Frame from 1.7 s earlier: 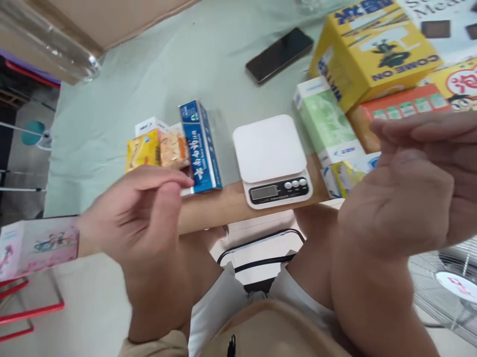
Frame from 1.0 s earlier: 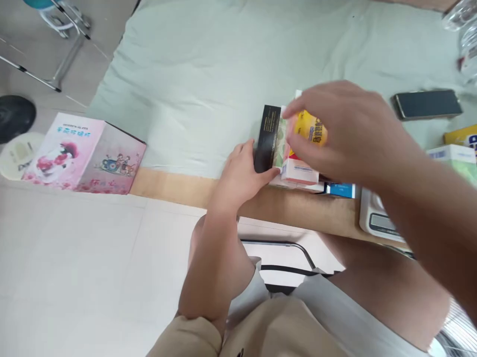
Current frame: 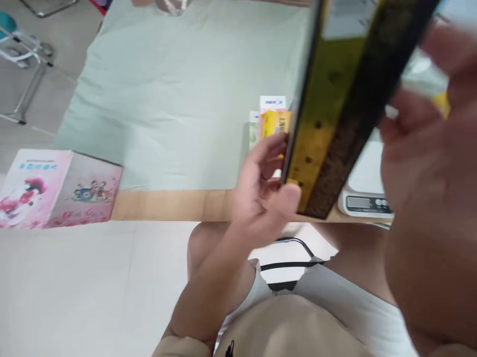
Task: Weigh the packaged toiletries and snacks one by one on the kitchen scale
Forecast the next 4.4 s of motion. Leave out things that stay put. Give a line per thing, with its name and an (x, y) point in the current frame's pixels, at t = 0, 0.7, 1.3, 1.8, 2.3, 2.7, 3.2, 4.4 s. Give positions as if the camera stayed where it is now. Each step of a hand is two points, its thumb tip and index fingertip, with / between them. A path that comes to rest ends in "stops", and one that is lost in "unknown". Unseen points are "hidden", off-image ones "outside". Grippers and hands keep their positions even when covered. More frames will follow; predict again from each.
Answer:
black and gold box: (347, 94) (401, 160) (390, 163) (450, 159) (446, 139) (459, 145) (469, 152) (448, 156)
left hand: (302, 176)/(282, 136) (403, 194)/(369, 169) (368, 200)/(386, 177) (428, 211)/(476, 180) (462, 169)/(444, 144) outside/(449, 159) outside/(452, 168) (330, 169)/(328, 195)
right hand: (465, 165)/outside (410, 200)/(420, 177) (381, 209)/(412, 183) (419, 225)/outside (469, 242)/outside outside outside (410, 243)/(399, 242)

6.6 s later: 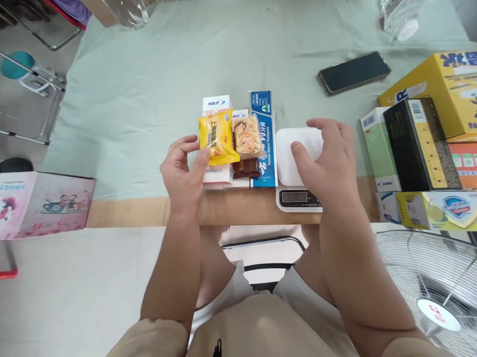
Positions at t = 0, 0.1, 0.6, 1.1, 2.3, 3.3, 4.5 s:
yellow snack packet: (218, 138) (218, 139) (246, 148) (318, 147) (360, 134) hidden (356, 145)
clear-wrapped pastry: (247, 137) (247, 137) (247, 137) (247, 137) (247, 137) (247, 137) (290, 138)
left hand: (206, 150)/(201, 149) (205, 148)/(201, 154) (239, 182)/(240, 186) (314, 196)/(326, 192) (363, 157)/(379, 162) unknown
right hand: (293, 146)/(304, 126) (285, 146)/(293, 127) (278, 159)/(277, 136) (319, 157)/(323, 143) (424, 202)/(464, 182) (450, 201)/(468, 182) (287, 181)/(281, 150)

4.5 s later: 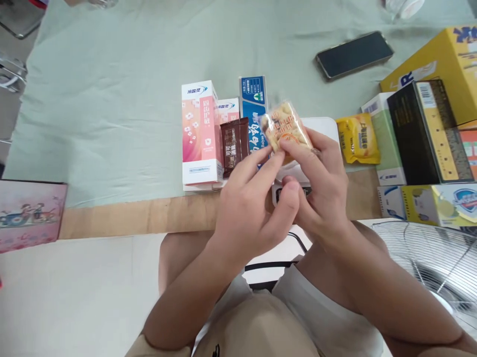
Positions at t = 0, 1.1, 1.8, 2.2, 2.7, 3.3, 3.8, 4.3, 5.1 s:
clear-wrapped pastry: (285, 129) (366, 126) (380, 119) (377, 129) stops
dark brown snack packet: (235, 145) (235, 145) (235, 145) (235, 145) (234, 137) (239, 149) (297, 138) (310, 147) (391, 113)
left hand: (292, 181)/(287, 150) (365, 142)/(363, 127) (385, 136)/(380, 135) (356, 118)/(344, 126) (255, 175)/(264, 155) (259, 182)/(273, 166) (286, 186)/(309, 189) (315, 169)/(321, 164) (330, 183)/(346, 166)
right hand: (284, 180)/(276, 144) (378, 185)/(371, 140) (446, 173)/(416, 130) (434, 175)/(418, 138) (272, 170)/(255, 149) (262, 174)/(249, 156) (305, 161)/(293, 151) (327, 167)/(319, 154) (378, 155)/(367, 134)

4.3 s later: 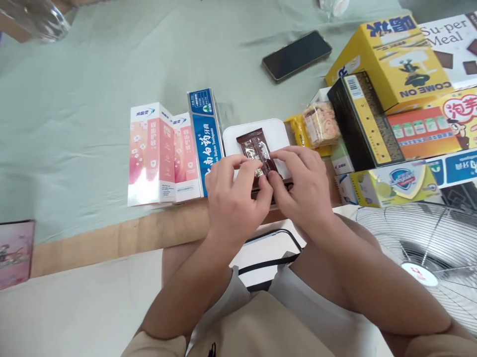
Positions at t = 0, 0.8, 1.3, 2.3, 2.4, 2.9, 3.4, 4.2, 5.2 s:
dark brown snack packet: (256, 154) (314, 114) (298, 134) (298, 139) stops
blue toothpaste box: (206, 137) (206, 137) (206, 137) (207, 144) (206, 143) (189, 146) (192, 154) (190, 150) (251, 138)
left hand: (258, 175)/(263, 169) (276, 186)/(285, 168) (275, 188)/(284, 172) (203, 200)/(203, 170) (199, 198)/(202, 171) (182, 203)/(185, 172) (203, 209)/(201, 180) (220, 212)/(223, 192) (252, 185)/(245, 163)
right hand: (274, 170)/(268, 158) (312, 154)/(301, 135) (304, 155)/(291, 147) (221, 193)/(204, 173) (224, 189)/(204, 174) (208, 187)/(190, 177) (214, 197)/(201, 178) (207, 194)/(202, 180) (269, 198)/(267, 165)

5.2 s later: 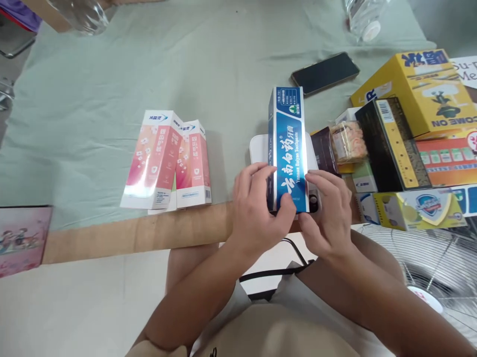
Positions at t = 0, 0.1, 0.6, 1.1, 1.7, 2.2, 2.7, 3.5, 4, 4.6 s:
blue toothpaste box: (288, 149) (289, 148) (299, 146) (301, 117) (314, 92) (315, 99) (324, 98) (314, 109) stops
pink toothpaste box: (152, 160) (152, 160) (152, 160) (152, 160) (152, 160) (152, 160) (152, 160) (152, 163) (165, 152) (287, 169)
left hand: (285, 195)/(278, 172) (287, 190)/(275, 164) (299, 196)/(287, 159) (273, 170)/(258, 139) (282, 84)/(281, 90) (292, 116)/(297, 95) (294, 114)/(307, 94) (156, 184)/(135, 161) (163, 196)/(131, 151) (289, 206)/(273, 168)
right hand: (299, 208)/(301, 176) (304, 204)/(304, 170) (303, 203)/(292, 176) (282, 197)/(271, 170) (304, 186)/(291, 168) (303, 170)/(299, 151) (288, 147)/(285, 127) (193, 188)/(182, 173) (203, 187)/(190, 163) (314, 173)/(309, 155)

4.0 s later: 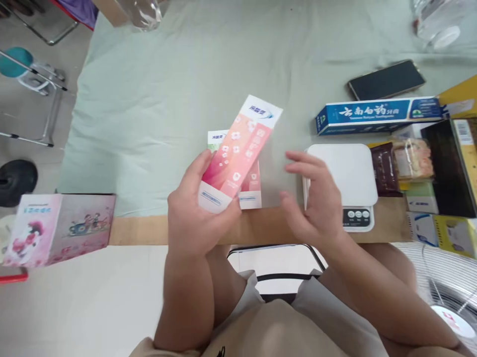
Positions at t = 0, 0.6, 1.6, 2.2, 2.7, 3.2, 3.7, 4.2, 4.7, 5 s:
pink toothpaste box: (239, 154) (353, 179) (343, 177) (402, 91) (388, 97) (393, 100) stops
green toothpaste box: (216, 144) (216, 144) (216, 144) (216, 144) (216, 144) (216, 144) (221, 168) (207, 167) (268, 129) (327, 149)
left hand: (236, 196)/(215, 152) (354, 216)/(341, 178) (329, 218)/(321, 178) (374, 116)/(385, 70) (364, 117)/(374, 87) (392, 100)/(404, 79) (227, 172)/(211, 155) (220, 176)/(204, 157) (273, 183)/(241, 126) (330, 190)/(311, 147)
right hand: (283, 192)/(281, 170) (389, 187)/(383, 169) (375, 182)/(372, 168) (410, 170)/(406, 153) (400, 164)/(391, 152) (397, 154)/(399, 130) (271, 197)/(264, 173) (227, 210)/(218, 190) unknown

